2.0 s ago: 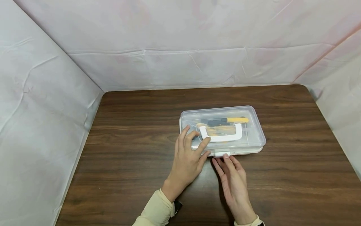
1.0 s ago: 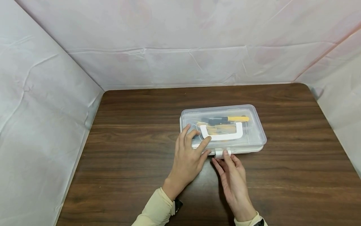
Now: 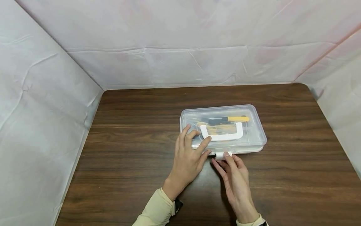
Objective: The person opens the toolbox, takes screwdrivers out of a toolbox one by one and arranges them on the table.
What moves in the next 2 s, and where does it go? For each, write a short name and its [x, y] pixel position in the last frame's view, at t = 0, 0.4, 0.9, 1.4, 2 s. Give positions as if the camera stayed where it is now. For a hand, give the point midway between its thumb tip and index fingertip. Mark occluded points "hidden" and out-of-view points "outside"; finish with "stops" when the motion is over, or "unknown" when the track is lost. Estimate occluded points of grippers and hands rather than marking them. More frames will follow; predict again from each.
right hand: [226, 153] [227, 157] [226, 163] [225, 163] [233, 163]

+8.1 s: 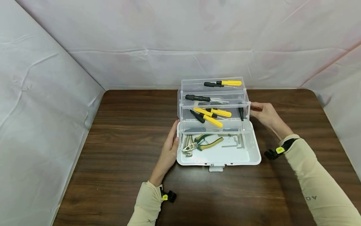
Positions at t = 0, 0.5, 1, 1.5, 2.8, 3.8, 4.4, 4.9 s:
yellow-handled screwdriver: [210, 119] [210, 119] [210, 119] [210, 119] [208, 118] [226, 115] [250, 118] [265, 123]

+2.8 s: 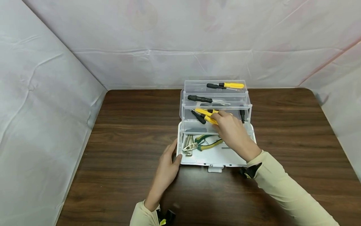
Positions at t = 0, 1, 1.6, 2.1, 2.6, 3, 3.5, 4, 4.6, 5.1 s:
yellow-handled screwdriver: [209, 119] [227, 116] [250, 121] [265, 126] [270, 133] [268, 138] [267, 140] [266, 138] [268, 131] [268, 131]
right hand: [212, 123] [234, 120] [258, 126] [273, 131] [278, 139] [277, 144] [275, 144] [275, 142] [266, 129] [258, 125]

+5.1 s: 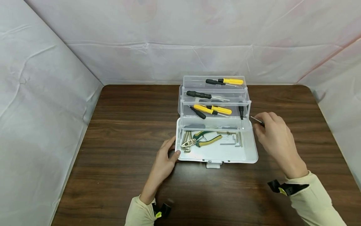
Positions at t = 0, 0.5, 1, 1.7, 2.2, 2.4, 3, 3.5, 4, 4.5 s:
small black screwdriver: [197, 112] [197, 112] [197, 112] [195, 111] [198, 115] [199, 116] [222, 117] [248, 117] [269, 124] [267, 131]
right hand: [257, 122] [236, 118] [208, 115] [196, 115] [202, 114] [202, 114] [228, 119] [252, 118] [273, 126] [271, 133]

